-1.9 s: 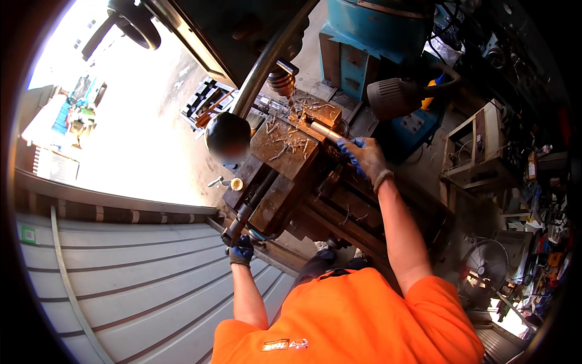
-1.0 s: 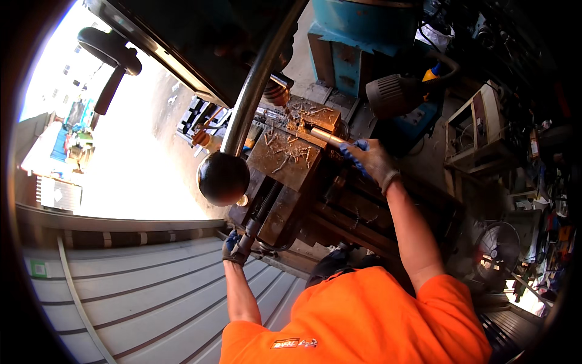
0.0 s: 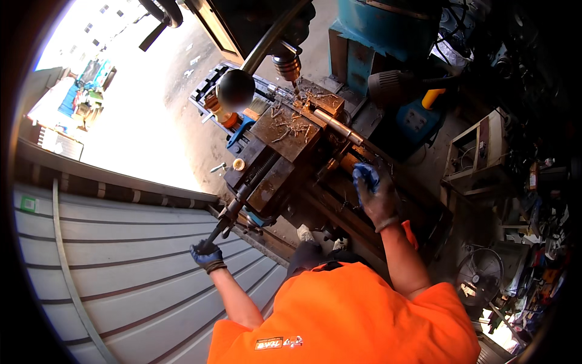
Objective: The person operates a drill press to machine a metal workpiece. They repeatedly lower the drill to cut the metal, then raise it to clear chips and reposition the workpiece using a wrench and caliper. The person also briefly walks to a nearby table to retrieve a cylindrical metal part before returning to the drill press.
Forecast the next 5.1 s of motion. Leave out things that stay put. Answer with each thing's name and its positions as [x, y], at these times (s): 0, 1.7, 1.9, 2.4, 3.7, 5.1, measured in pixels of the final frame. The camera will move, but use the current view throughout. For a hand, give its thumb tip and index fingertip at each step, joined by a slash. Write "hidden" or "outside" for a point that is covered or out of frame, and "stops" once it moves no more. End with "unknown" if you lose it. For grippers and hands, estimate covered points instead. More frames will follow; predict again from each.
vise crank handle: [215, 235] [226, 232] [228, 225] [229, 229] [237, 231] [203, 214]
left hand: [189, 247]/[195, 248] [225, 248]/[226, 237] [251, 258]/[250, 242] [249, 265]/[253, 261] [263, 240]/[266, 241] [197, 216]/[196, 207]
right hand: [353, 176]/[358, 168] [241, 274]/[238, 268] [240, 262]/[237, 256] [241, 274]/[242, 275] [267, 275]/[262, 265] [416, 276]/[418, 274]

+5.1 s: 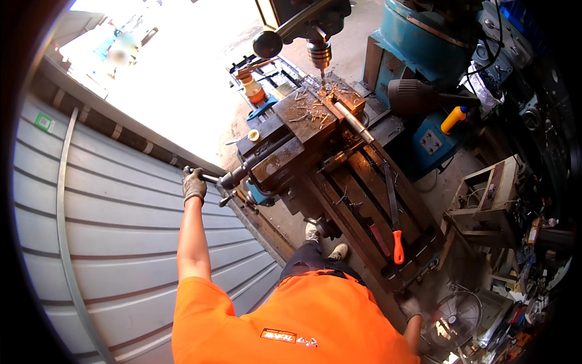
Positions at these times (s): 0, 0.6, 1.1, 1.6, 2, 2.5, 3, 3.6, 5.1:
vise crank handle: [208, 178] [221, 154] stops
drill press feed lever with black ball knob: [289, 25] [289, 25] [313, 34] [328, 41] [324, 36] [323, 44] [322, 38] [328, 46] outside
left hand: [201, 179]/[204, 170] [214, 100]/[212, 80] [311, 57]/[306, 46] [326, 70]/[313, 83] [321, 63]/[314, 79] [323, 69]/[319, 82] [323, 71]/[320, 86] [327, 74]/[324, 84] outside/[225, 12]
right hand: [396, 294]/[398, 294] [398, 298]/[402, 292] [411, 291]/[415, 290] [430, 291]/[434, 288] [421, 288]/[424, 288] [418, 289]/[420, 288] [419, 288]/[421, 286] [433, 281]/[434, 279] [393, 220]/[395, 213]

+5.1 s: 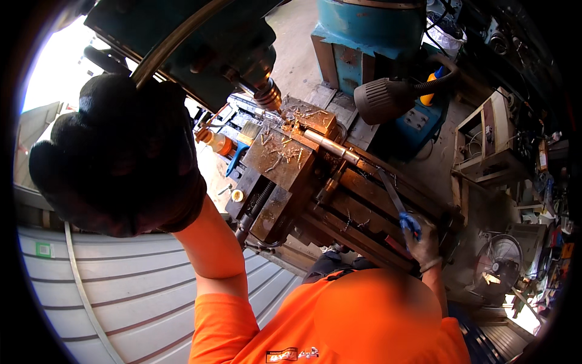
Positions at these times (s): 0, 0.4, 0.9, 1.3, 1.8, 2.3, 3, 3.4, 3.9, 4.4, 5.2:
drill press feed lever with black ball knob: [156, 56] [155, 60] [162, 59] [158, 65] [165, 67] hidden hidden hidden hidden hidden hidden
left hand: [47, 168]/[111, 179] [43, 188]/[106, 198] [52, 176]/[121, 188] [49, 176]/[124, 187] [63, 172]/[138, 177] [187, 85]/[171, 82] [87, 226]/[182, 95] [103, 253]/[198, 107] [100, 235]/[189, 131] [149, 240]/[169, 98] [225, 139]/[213, 121]
right hand: [405, 225]/[405, 216] [409, 229]/[409, 221] [409, 232]/[410, 223] [410, 235]/[411, 224] [410, 235]/[410, 226] [381, 157]/[371, 100] [207, 104]/outside [243, 183]/[231, 46] [236, 189]/[220, 68] [182, 119]/[196, 42] [136, 131]/[164, 102]

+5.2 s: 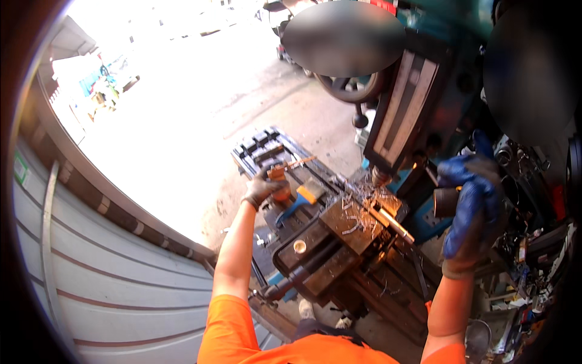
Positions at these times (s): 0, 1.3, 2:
cutting oil jar with brush: [280, 186] [384, 247] [388, 247]
left hand: [286, 186]/[277, 164] [394, 259]/[380, 242] [396, 260]/[383, 240]
right hand: [470, 187]/[450, 172] [470, 169]/[445, 155] [475, 169]/[449, 150]

